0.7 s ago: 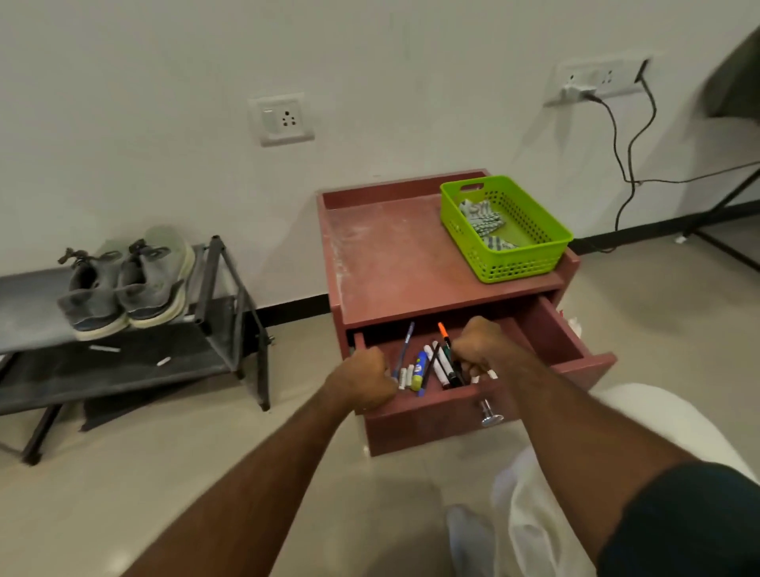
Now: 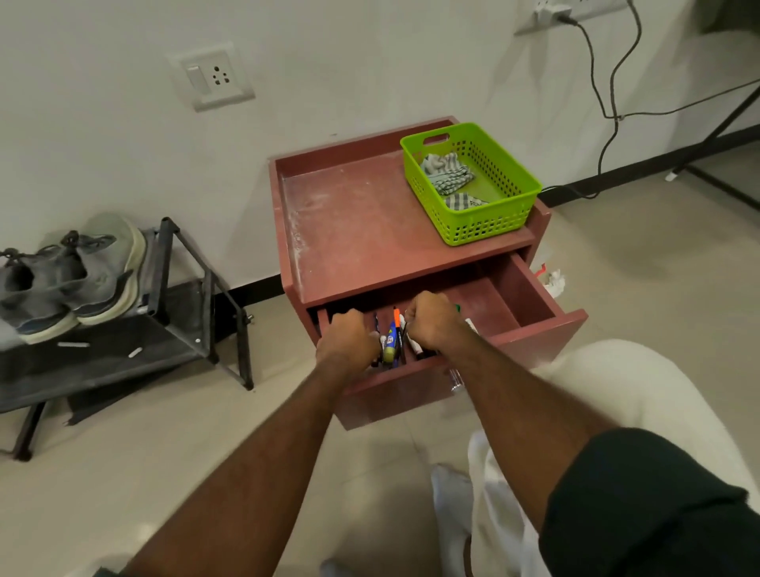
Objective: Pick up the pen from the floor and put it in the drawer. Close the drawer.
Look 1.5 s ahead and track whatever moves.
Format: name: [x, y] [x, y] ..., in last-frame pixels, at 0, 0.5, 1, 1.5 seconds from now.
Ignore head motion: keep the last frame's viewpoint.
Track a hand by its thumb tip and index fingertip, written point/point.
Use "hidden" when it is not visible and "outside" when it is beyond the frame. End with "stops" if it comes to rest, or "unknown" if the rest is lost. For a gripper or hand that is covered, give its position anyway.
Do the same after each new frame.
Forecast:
red wooden drawer: [451, 357] [442, 361] [434, 325] [420, 294]
bunch of pens and markers: [395, 339] [385, 374] [385, 374] hidden
left hand: [372, 333]/[361, 335] [386, 438]/[383, 406] [355, 407]/[355, 358] [348, 356]/[344, 312]
right hand: [415, 323]/[411, 325] [411, 447]/[401, 419] [424, 399]/[423, 341] [408, 345]/[404, 298]

